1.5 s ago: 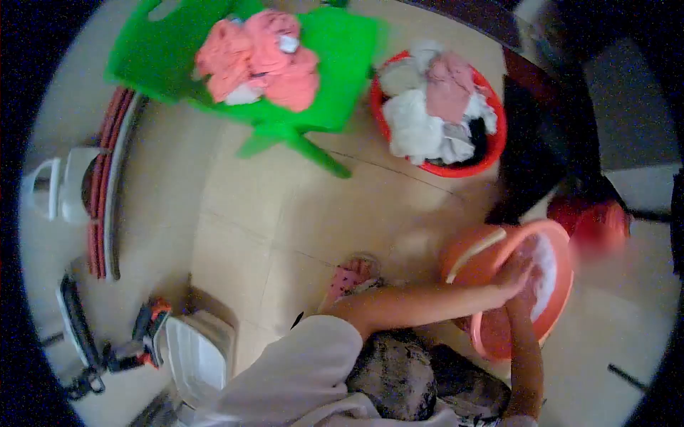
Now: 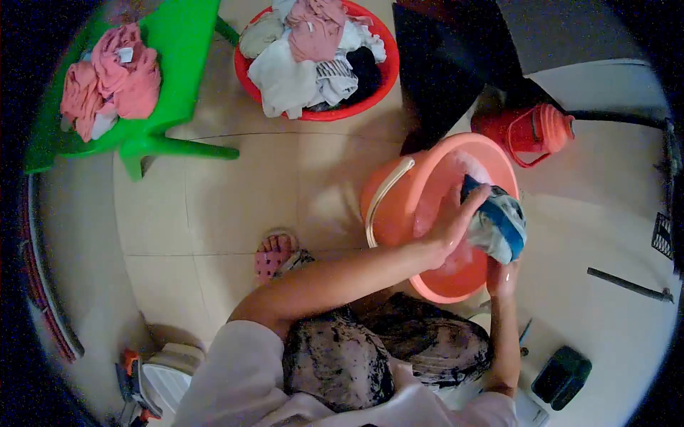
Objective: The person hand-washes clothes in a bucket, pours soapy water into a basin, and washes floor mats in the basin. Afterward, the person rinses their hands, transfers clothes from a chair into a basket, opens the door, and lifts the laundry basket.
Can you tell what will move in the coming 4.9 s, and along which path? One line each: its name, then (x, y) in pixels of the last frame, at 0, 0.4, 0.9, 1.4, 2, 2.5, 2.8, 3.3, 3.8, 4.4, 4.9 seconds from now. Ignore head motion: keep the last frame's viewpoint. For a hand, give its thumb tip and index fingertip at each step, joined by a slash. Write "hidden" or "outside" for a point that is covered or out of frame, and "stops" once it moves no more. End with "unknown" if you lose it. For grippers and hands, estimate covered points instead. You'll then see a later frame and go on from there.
blue and grey garment: (495, 220) (499, 216) (495, 233) (505, 230) (509, 247) (474, 237) (456, 254) (488, 211) (375, 51) stops
red laundry basket with clothes: (316, 58) (316, 58) (316, 58) (316, 58) (316, 58) (316, 58) (316, 58) (316, 58) (316, 58) (316, 58) (312, 44)
left hand: (483, 191)/(476, 187) (510, 228)/(503, 202) (497, 214)/(496, 219) (496, 215)/(492, 222) (515, 252)/(518, 233) (499, 229)/(498, 236) (475, 274)/(471, 272) (513, 181)/(510, 152) (357, 57)/(370, 33) (397, 90)/(402, 65) (387, 75)/(384, 68)
right hand: (500, 245)/(502, 228) (502, 257)/(483, 236) (501, 233)/(506, 225) (510, 232)/(529, 215) (516, 238)/(509, 232) (489, 248)/(493, 254) (441, 288)/(442, 282) (492, 234)/(507, 204) (380, 99)/(378, 79) (489, 229)/(487, 211) (458, 231)/(454, 208)

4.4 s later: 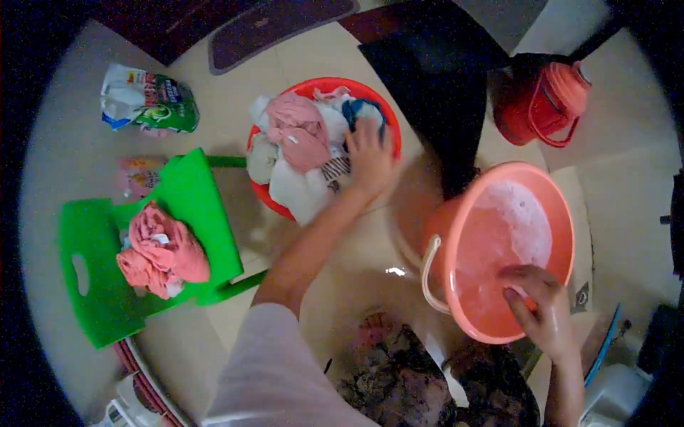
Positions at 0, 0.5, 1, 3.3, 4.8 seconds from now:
red laundry basket with clothes: (323, 147) (311, 139) (255, 114) hidden hidden
orange plastic bucket: (500, 251) (498, 251) (504, 227) (577, 317) (577, 317)
white basin with blue dotted rim: hidden hidden hidden (596, 227) (578, 216)
pale green plastic basin: hidden hidden hidden (553, 306) (530, 325)
left hand: (400, 157)/(391, 129) (388, 136)/(383, 129) (315, 71)/(307, 70) (553, 266)/(555, 250) (564, 230)/(562, 236)
right hand: (512, 297)/(505, 281) (477, 313)/(467, 295) (515, 248)/(508, 231) (561, 340)/(568, 344) (539, 363)/(543, 369)

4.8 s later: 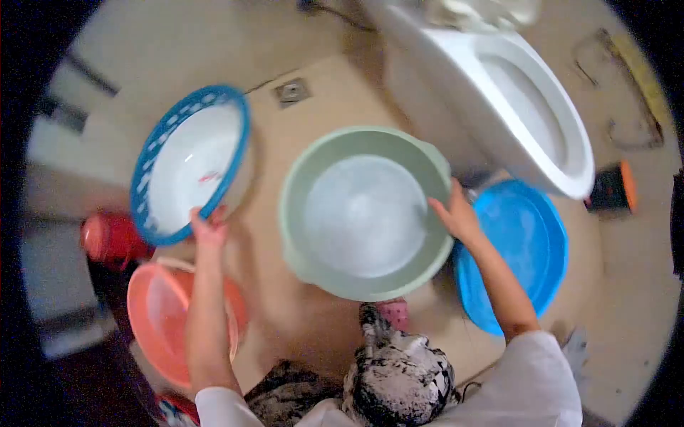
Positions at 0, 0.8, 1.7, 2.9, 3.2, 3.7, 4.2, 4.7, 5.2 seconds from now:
orange plastic bucket: (184, 322) (184, 322) (151, 350) (95, 336) (123, 334) (102, 323) (73, 286) (66, 242) (73, 217)
white basin with blue dotted rim: (192, 164) (199, 179) stops
left hand: (198, 206)/(210, 200) (229, 253)/(239, 244) (188, 383)/(187, 376) outside (209, 396)/(224, 392) (172, 382)/(179, 379) (138, 369)/(145, 371) (124, 346)/(136, 350) (113, 323)/(121, 330)
right hand: (433, 203)/(454, 178) (438, 208)/(450, 192) (192, 293)/(185, 284) (155, 390)/(159, 381) (146, 377)/(150, 372) (124, 365)/(129, 361) (99, 342)/(106, 333) (93, 295)/(103, 290) (104, 266)/(117, 269)

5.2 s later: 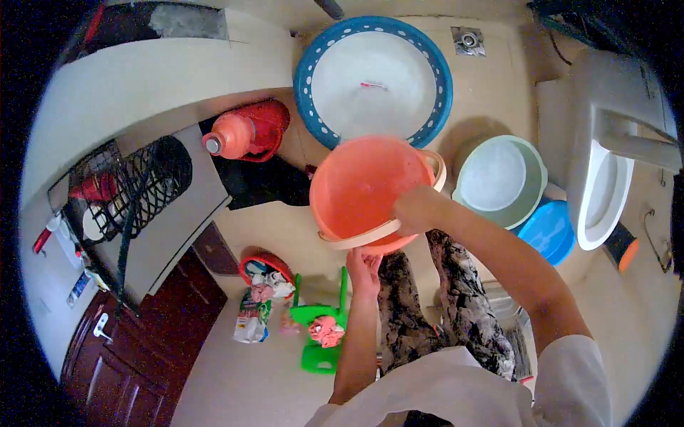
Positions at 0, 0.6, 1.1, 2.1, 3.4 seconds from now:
orange plastic bucket: (374, 194) (374, 191) (376, 188) (376, 186) (438, 241)
left hand: (355, 244)/(362, 247) (356, 226)/(360, 231) (358, 211)/(359, 211) (360, 146)/(353, 140) (380, 278)/(373, 257)
right hand: (405, 227)/(404, 222) (409, 208)/(408, 203) (416, 199)/(412, 193) (412, 145)/(416, 132) (441, 314)/(455, 282)

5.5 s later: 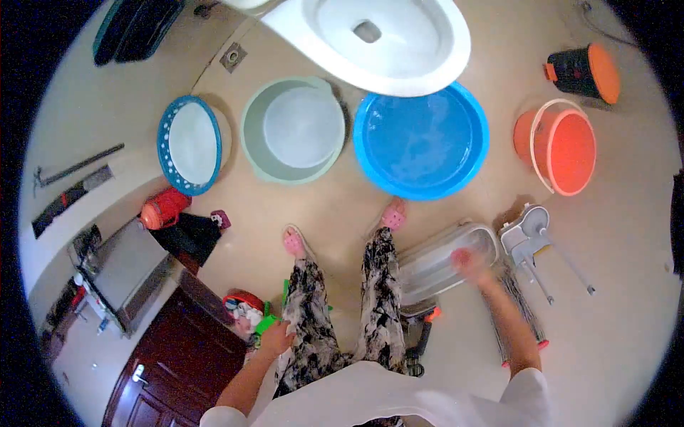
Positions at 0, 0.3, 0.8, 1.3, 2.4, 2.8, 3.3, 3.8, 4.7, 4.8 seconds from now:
white basin with blue dotted rim: (192, 144) (192, 144) (192, 144) (192, 144) (192, 144) (192, 144) (192, 144) (192, 144) (203, 122) (206, 119)
pale green plastic basin: (293, 130) (293, 130) (293, 130) (293, 130) (275, 173) (261, 202) (248, 222) (241, 212) (258, 198) (254, 200)
left hand: (294, 335)/(289, 323) (269, 354)/(263, 347) (258, 382)/(259, 381) (227, 247)/(226, 238) (256, 210)/(260, 209) (247, 230)/(252, 225) (222, 228)/(225, 224) (212, 216)/(215, 214) (218, 222)/(222, 222) (216, 222)/(220, 222)
right hand: (457, 263)/(457, 256) (362, 373)/(371, 366) (322, 411)/(331, 407) (343, 115)/(344, 96) (310, 122)/(307, 101) (291, 159)/(285, 141) (286, 200)/(287, 182) (287, 199)/(288, 182) (224, 93)/(231, 87) (225, 86)/(232, 79)

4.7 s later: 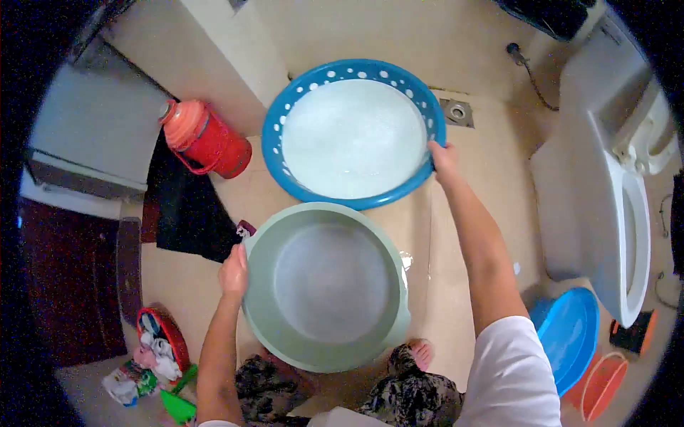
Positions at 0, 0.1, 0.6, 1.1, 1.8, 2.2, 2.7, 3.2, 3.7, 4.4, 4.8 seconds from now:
white basin with blue dotted rim: (354, 133) (356, 135) (381, 142) (425, 147) (399, 133) stops
pale green plastic basin: (326, 286) (321, 285) (275, 261) (270, 243) (264, 231) (259, 221) (250, 204) (243, 201) (234, 205) stops
left hand: (240, 247)/(240, 251) (237, 244)/(238, 248) (203, 226)/(206, 230) (207, 212)/(209, 218) (222, 270)/(211, 259) (217, 238)/(210, 228) (206, 213)/(204, 207) (205, 206)/(199, 203) (133, 278)/(135, 276) (121, 281)/(122, 277) (133, 280)/(134, 277)
right hand: (429, 143)/(431, 146) (433, 139)/(436, 142) (459, 145)/(467, 150) (487, 170)/(489, 176) (334, 221)/(346, 199) (326, 225)/(341, 204) (314, 207)/(324, 188) (307, 191)/(309, 167) (201, 238)/(194, 226) (204, 244)/(189, 230) (221, 255)/(200, 234)

